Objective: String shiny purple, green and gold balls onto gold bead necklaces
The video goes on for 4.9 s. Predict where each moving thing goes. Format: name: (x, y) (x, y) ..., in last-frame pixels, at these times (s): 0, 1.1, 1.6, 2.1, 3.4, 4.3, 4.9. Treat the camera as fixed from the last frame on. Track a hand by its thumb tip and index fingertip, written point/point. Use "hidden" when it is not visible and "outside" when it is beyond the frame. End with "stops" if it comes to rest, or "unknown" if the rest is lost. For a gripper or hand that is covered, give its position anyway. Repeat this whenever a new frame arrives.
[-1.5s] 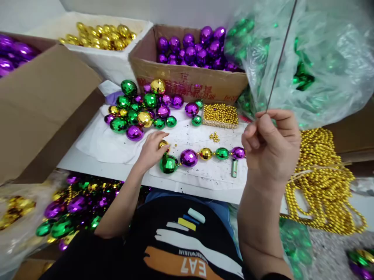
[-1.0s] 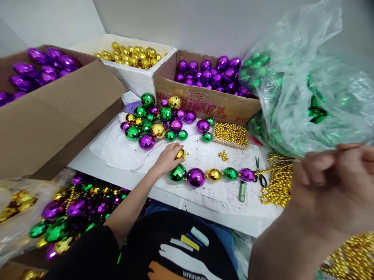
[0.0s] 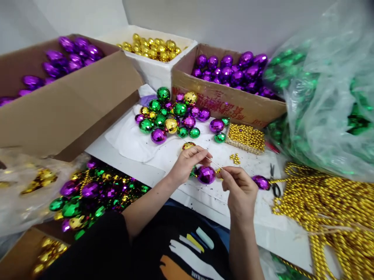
long threading needle: (213, 166) (248, 162) (270, 147) (278, 155) (232, 178) (221, 181) (231, 179)
large green faceted ball: (180, 110) (180, 110) (184, 108) hidden (188, 158) (201, 155) (206, 151)
left hand: (210, 150)/(210, 156) (183, 105)/(180, 104) (190, 122)/(184, 102) unknown
right hand: (222, 170)/(222, 170) (275, 180)/(280, 188) (318, 177)/(319, 190) (324, 188)/(327, 200) (285, 195)/(288, 203) (236, 194)/(240, 196) (233, 193)/(233, 193)

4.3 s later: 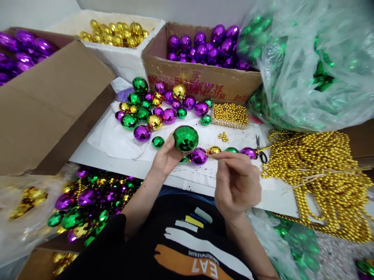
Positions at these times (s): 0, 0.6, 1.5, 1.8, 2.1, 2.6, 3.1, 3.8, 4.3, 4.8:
long threading needle: (202, 154) (209, 150) (207, 148) (207, 147) (208, 147) (208, 148) (236, 150) (260, 157) (260, 160) (272, 157)
large green faceted ball: (186, 138) (191, 134) (188, 136) (188, 136) (188, 136) (185, 135) (205, 137) (212, 138) (209, 137) (216, 136)
left hand: (176, 138)/(180, 130) (182, 128)/(187, 128) (180, 130)/(186, 128) (180, 132)/(186, 128) (180, 133)/(186, 128) (176, 131)/(186, 129) (198, 131)/(205, 132) (208, 132)/(214, 133) (205, 130)/(212, 131) (212, 126)/(222, 129)
right hand: (218, 163)/(219, 162) (214, 162)/(211, 161) (210, 154)/(206, 153) (210, 152)/(206, 152) (211, 153)/(207, 153) (212, 155)/(210, 154) (240, 163)/(244, 158) (258, 169)/(269, 164) (263, 169)/(278, 164) (278, 172)/(288, 166)

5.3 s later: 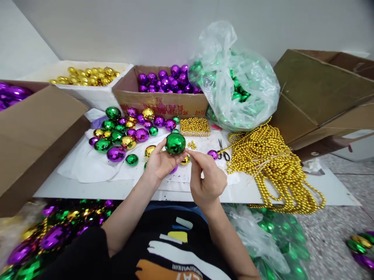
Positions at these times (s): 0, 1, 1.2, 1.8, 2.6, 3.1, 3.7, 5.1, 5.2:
long threading needle: (186, 151) (193, 155) (202, 156) (174, 168) (114, 192) (126, 188) (127, 191) (152, 107) (156, 107)
large green faceted ball: (175, 144) (183, 146) (190, 146) (162, 153) (137, 180) (143, 177) (141, 180) (173, 134) (173, 137)
left hand: (167, 140)/(178, 139) (174, 141)/(186, 140) (182, 140)/(194, 141) (153, 152)/(164, 147) (120, 178)/(140, 175) (126, 175)/(145, 175) (125, 178)/(142, 177) (160, 106)/(165, 113) (164, 109)/(168, 116)
right hand: (194, 160)/(189, 153) (195, 163)/(193, 158) (206, 164)/(204, 158) (182, 176)/(178, 173) (126, 201)/(111, 195) (140, 193)/(127, 189) (135, 197)/(125, 194) (179, 139)/(178, 126) (178, 140)/(176, 127)

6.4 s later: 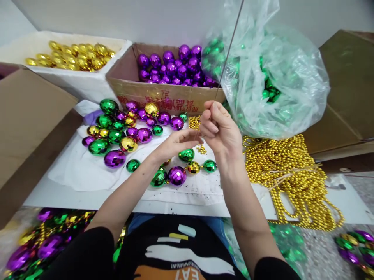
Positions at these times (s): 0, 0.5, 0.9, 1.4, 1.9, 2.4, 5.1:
long threading needle: (230, 47) (239, 137) (227, 150) (207, 162) (188, 170) (186, 176) hidden
large purple faceted ball: (115, 159) (115, 159) (115, 159) (115, 159) (115, 159) (115, 159) (144, 172)
small gold spacer bead: hidden hidden (201, 147) (190, 143) (171, 150) (174, 163) hidden
left hand: (200, 142)/(202, 136) (196, 158)/(193, 162) (198, 149)/(201, 150) (189, 143)/(190, 142) (169, 151)/(171, 148) (175, 160)/(177, 159) (129, 170)/(142, 166)
right hand: (214, 100)/(201, 106) (239, 150)/(234, 149) (230, 169)/(226, 168) (222, 179)/(219, 174) (205, 187)/(202, 183) (196, 186)/(194, 183) unknown

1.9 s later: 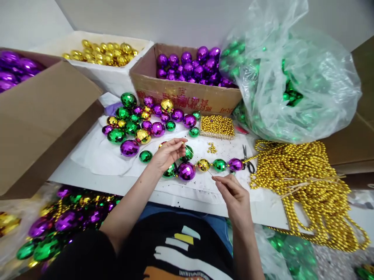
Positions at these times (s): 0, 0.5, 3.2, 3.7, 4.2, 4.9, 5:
long threading needle: (200, 164) (197, 169) hidden (150, 183) (150, 176) stops
large purple faceted ball: (130, 148) (130, 148) (159, 160) stops
small gold spacer bead: (185, 143) (187, 155) hidden hidden hidden hidden hidden
left hand: (183, 144)/(185, 141) (189, 151)/(190, 152) (144, 157)/(155, 155) (144, 160)/(156, 156) stops
right hand: (217, 182)/(213, 178) (207, 180)/(204, 178) unknown

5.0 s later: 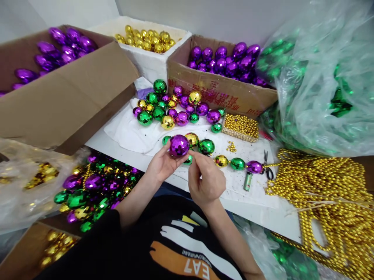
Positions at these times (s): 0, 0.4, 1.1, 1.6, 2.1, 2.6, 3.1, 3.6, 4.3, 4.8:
long threading needle: (189, 151) (189, 151) (197, 152) (227, 109) (248, 122) (244, 86) outside (273, 133) (241, 152) (238, 152)
large purple faceted ball: (179, 146) (179, 146) (187, 141) (223, 152) (215, 151) stops
small gold spacer bead: hidden hidden hidden hidden hidden hidden hidden (236, 147) (224, 129) (219, 128)
left hand: (170, 141)/(181, 140) (172, 141)/(181, 140) (178, 134)/(184, 129) (236, 117)/(235, 121) (260, 116)/(259, 118) (256, 107)/(260, 101) (230, 148)/(233, 148) (229, 147)/(231, 151) (222, 129)/(225, 127) (215, 129)/(220, 127)
right hand: (191, 161)/(189, 154) (190, 161)/(189, 152) (198, 154)/(194, 151) (238, 154)/(243, 141) (234, 141)/(228, 143) (258, 126)/(250, 130) (352, 125)/(336, 131) (284, 158)/(276, 160) (260, 168)/(255, 171) (259, 169)/(253, 172)

